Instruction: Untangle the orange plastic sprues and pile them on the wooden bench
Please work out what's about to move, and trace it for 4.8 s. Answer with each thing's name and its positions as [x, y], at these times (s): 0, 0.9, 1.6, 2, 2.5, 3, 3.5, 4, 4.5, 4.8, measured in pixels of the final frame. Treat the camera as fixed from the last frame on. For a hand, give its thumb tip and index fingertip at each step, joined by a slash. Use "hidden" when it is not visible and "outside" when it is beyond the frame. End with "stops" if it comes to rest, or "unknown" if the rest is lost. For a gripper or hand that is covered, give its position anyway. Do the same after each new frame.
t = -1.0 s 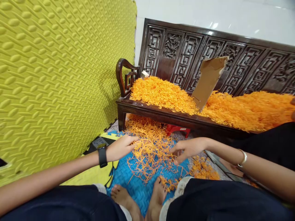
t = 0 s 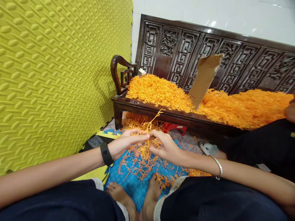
orange plastic sprue: [147, 136] [154, 128] [157, 128] [157, 127] [157, 129] [140, 127] [124, 126] [136, 129] [131, 126] [144, 131]
left hand: [149, 136]/[147, 137] [147, 136]/[140, 146] [151, 137]/[141, 148] [150, 136]/[139, 148] [151, 142]/[138, 152] unknown
right hand: [151, 146]/[148, 143] [184, 110]/[188, 110] [190, 107]/[195, 107] [190, 106]/[194, 106] [196, 104]/[201, 103] [188, 113]/[188, 111] [157, 110]/[155, 109] [141, 139]/[143, 139] [167, 122]/[164, 119] [178, 107]/[177, 101]

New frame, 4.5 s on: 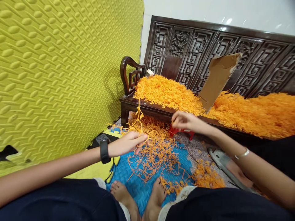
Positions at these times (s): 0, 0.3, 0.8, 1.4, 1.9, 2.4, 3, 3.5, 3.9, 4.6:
orange plastic sprue: [138, 127] [150, 132] [141, 146] [148, 142] [145, 146] [143, 140] [133, 148] [143, 148] [145, 162] [147, 161]
left hand: [151, 136]/[139, 153] [150, 144]/[137, 155] [150, 154]/[143, 158] [156, 143]/[158, 131] [151, 150]/[151, 146] [149, 142]/[138, 147] [141, 141]/[141, 146] [143, 154]/[150, 132] [143, 164]/[154, 137] [149, 165]/[142, 170]
right hand: [175, 125]/[172, 121] [187, 109]/[186, 103] [154, 154]/[141, 127] [159, 136]/[156, 134] [154, 149]/[148, 144] [161, 132]/[166, 134] unknown

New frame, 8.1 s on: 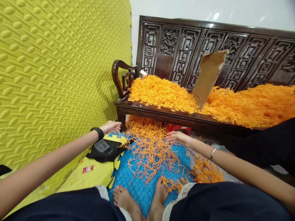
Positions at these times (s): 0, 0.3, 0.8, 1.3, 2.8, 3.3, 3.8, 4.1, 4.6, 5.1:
left hand: [124, 123]/[121, 126] [119, 87]/[109, 82] [120, 70]/[118, 72] [120, 69]/[117, 70] [118, 70]/[116, 73] [117, 71]/[115, 74] unknown
right hand: [168, 137]/[166, 136] [171, 132]/[169, 131] [160, 147]/[156, 150] [157, 105]/[155, 106] [162, 86]/[167, 82] [129, 96]/[127, 94] [140, 96]/[139, 94] [149, 90]/[146, 90] [151, 88]/[148, 85] [162, 77]/[161, 81]

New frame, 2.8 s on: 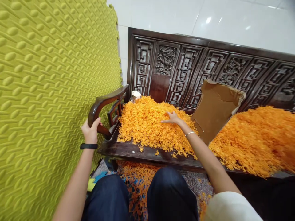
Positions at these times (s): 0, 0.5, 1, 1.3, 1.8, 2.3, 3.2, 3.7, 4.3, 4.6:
heap of small orange plastic pieces: [154, 126] [159, 125] [162, 125] [163, 125] [160, 124] [159, 125] [159, 125] [159, 126] [162, 126] [163, 126]
right hand: [161, 122]/[166, 112] [119, 141]/[117, 135] [133, 131]/[133, 129] [145, 125]/[141, 123] [147, 126]/[143, 121] [160, 112]/[159, 114] [162, 106]/[163, 106] [160, 110]/[161, 101] [138, 128]/[130, 123] [139, 124]/[135, 121]

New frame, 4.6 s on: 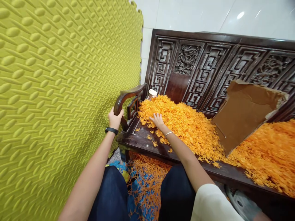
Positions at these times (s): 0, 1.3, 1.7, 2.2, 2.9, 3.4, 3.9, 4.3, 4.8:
heap of small orange plastic pieces: [179, 125] [175, 124] [174, 124] [176, 124] [173, 122] [172, 121] [172, 121] [172, 125] [173, 133]
right hand: [155, 119]/[150, 117] [188, 106]/[190, 100] [176, 103]/[178, 99] [138, 132]/[135, 131] [168, 139]/[163, 130] [170, 125]/[169, 120] [188, 148]/[193, 145] unknown

